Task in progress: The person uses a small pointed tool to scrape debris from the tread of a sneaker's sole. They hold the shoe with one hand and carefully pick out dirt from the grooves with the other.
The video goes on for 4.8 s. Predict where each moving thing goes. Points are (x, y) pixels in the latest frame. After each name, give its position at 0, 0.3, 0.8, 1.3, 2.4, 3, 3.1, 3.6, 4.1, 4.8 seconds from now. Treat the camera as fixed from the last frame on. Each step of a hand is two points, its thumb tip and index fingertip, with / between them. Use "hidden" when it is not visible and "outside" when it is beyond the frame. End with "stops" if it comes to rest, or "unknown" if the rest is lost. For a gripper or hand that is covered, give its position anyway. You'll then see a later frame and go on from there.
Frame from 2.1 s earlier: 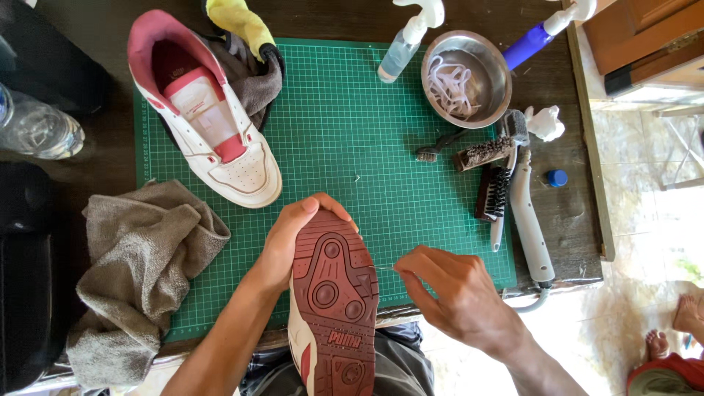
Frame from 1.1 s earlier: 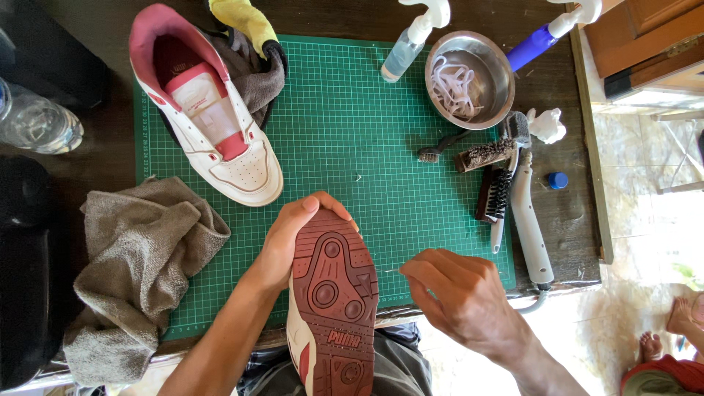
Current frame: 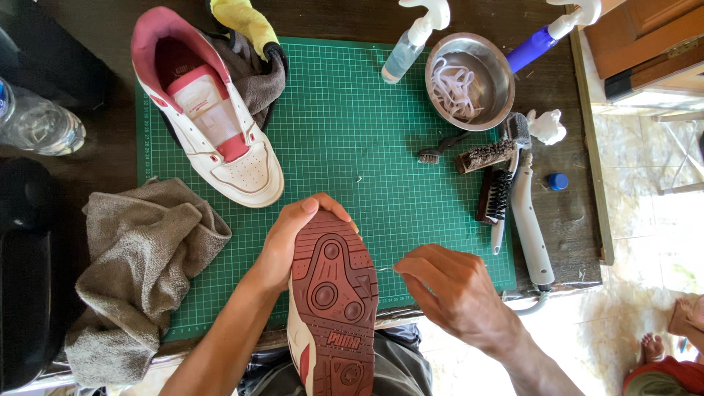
white and red Puma sneaker: (333, 304) (335, 305) (335, 305) (335, 305) (342, 322) (343, 310) (341, 307) (347, 301) stops
thin metal pick tool: (433, 267) (440, 255) (467, 255) (454, 262) (437, 284) (445, 258) (446, 266) (443, 263) (431, 266) (450, 261)
left hand: (318, 200)/(346, 222) (321, 201)/(348, 223) (320, 200)/(348, 223) (321, 201)/(349, 222) (320, 236)/(343, 240) (307, 220)/(336, 227) (306, 214)/(336, 223) (318, 206)/(346, 219) stops
right hand: (403, 271)/(398, 268) (415, 253)/(401, 265) (426, 261)/(414, 265) (411, 263)/(405, 273) (418, 277)/(396, 286) (418, 254)/(404, 259) (416, 265)/(406, 268) (415, 261)/(404, 263) (402, 261)/(390, 268) (422, 260)/(411, 261)

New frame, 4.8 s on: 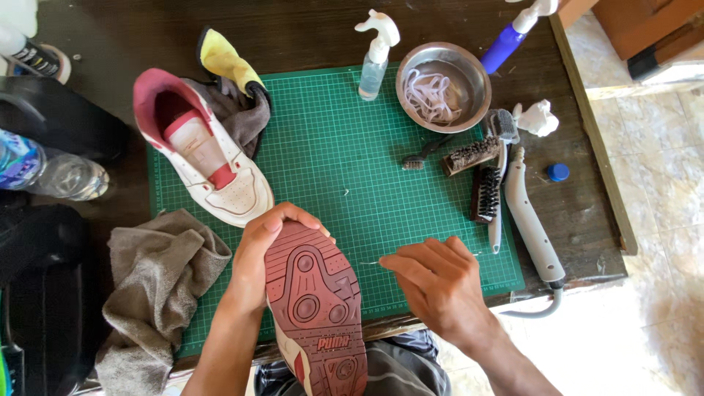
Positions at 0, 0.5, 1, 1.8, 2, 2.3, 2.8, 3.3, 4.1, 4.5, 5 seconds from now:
thin metal pick tool: (422, 259) (415, 263) (408, 265) (416, 259) (411, 260) (420, 263) (409, 265) (406, 266) (417, 262) (415, 261) (422, 253)
left hand: (282, 219)/(314, 229) (283, 219)/(315, 229) (286, 218)/(318, 228) (281, 211)/(315, 226) (282, 212)/(316, 227) (279, 207)/(316, 227) (286, 208)/(323, 227) (289, 208)/(325, 227) (287, 208)/(324, 228) (292, 208)/(326, 227) (285, 210)/(321, 231)
right hand: (397, 260)/(383, 262) (392, 264)/(378, 265) (384, 265)/(370, 270) (390, 261)/(379, 263) (385, 262)/(372, 266) (394, 265)/(382, 267) (378, 264)/(369, 268) (376, 265)/(365, 273) (390, 265)/(379, 268) (388, 262)/(377, 267) (398, 257)/(384, 259)

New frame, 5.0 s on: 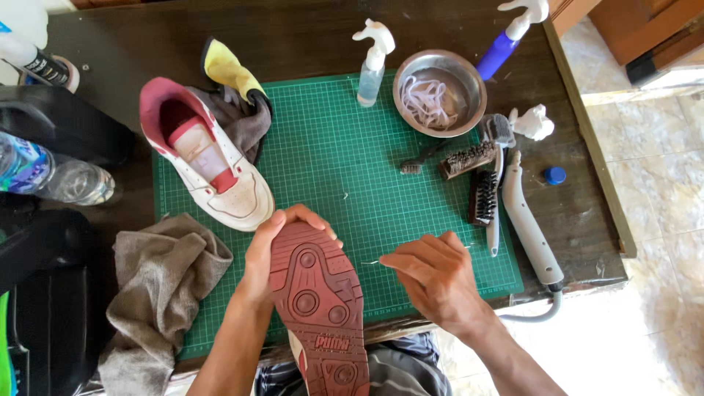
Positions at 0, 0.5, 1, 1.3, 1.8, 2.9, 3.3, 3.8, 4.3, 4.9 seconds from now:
thin metal pick tool: (419, 254) (414, 258) (414, 259) (416, 261) (417, 261) (439, 255) (421, 265) (418, 265) (441, 254) (410, 269)
left hand: (285, 212)/(320, 232) (289, 214)/(323, 231) (289, 213)/(325, 232) (294, 213)/(328, 230) (295, 213)/(328, 230) (294, 213)/(328, 231) (301, 213)/(332, 230) (300, 212)/(333, 230) (296, 214)/(328, 231) (308, 213)/(339, 232)
right hand: (396, 258)/(382, 260) (387, 262)/(376, 264) (387, 263)/(376, 265) (388, 267)/(379, 269) (390, 268)/(380, 268) (412, 259)/(403, 259) (395, 269)/(384, 269) (392, 268)/(381, 269) (414, 255)/(403, 258) (385, 273)/(375, 275)

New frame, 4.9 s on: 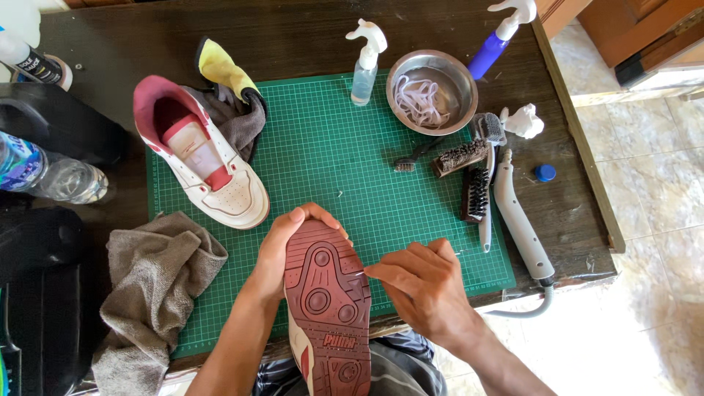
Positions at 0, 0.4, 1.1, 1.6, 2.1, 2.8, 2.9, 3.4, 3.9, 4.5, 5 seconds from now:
white and red Puma sneaker: (328, 304) (328, 303) (327, 304) (328, 305) (328, 305) (327, 306) (326, 305) (326, 308) (329, 314) (328, 341) (335, 341)
thin metal pick tool: (405, 264) (413, 260) (413, 260) (413, 261) (414, 261) (412, 262) (412, 261) (416, 265) (423, 271) (376, 285) (400, 282)
left hand: (304, 209)/(334, 228) (305, 208)/(335, 227) (304, 208)/(334, 227) (305, 209)/(333, 229) (304, 208)/(334, 229) (303, 209)/(334, 230) (304, 210)/(333, 230) (305, 209)/(332, 228) (311, 211)/(340, 232) (319, 224)/(357, 253) (332, 245)/(364, 247)
right hand: (379, 268)/(370, 270) (389, 262)/(376, 263) (390, 262)/(378, 263) (390, 264)/(378, 265) (389, 263)/(377, 265) (388, 265)/(377, 266) (390, 263)/(377, 265) (392, 269)/(379, 271) (402, 274)/(394, 271) (348, 284)/(334, 288) (383, 287)/(372, 281)

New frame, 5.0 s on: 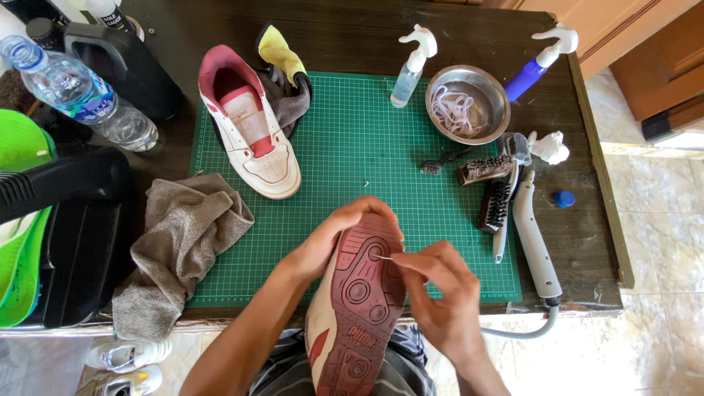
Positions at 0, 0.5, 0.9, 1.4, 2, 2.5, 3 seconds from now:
white and red Puma sneaker: (354, 303) (336, 316) (344, 317) (341, 316) (342, 306) (332, 272) (326, 272)
thin metal pick tool: (420, 262) (421, 259) (432, 240) (432, 237) (436, 243) (411, 231) (391, 259)
left hand: (365, 213)/(392, 223) (387, 216)/(405, 245) (404, 226)/(414, 251) (407, 230)/(413, 255) (396, 216)/(413, 245) (336, 191)/(358, 197) (330, 186)/(348, 193)
right hand: (402, 266)/(395, 256) (405, 267)/(401, 256) (420, 252)/(404, 252) (423, 246)/(404, 245) (422, 250)/(405, 251) (393, 229)/(374, 233) (369, 260)/(352, 266)

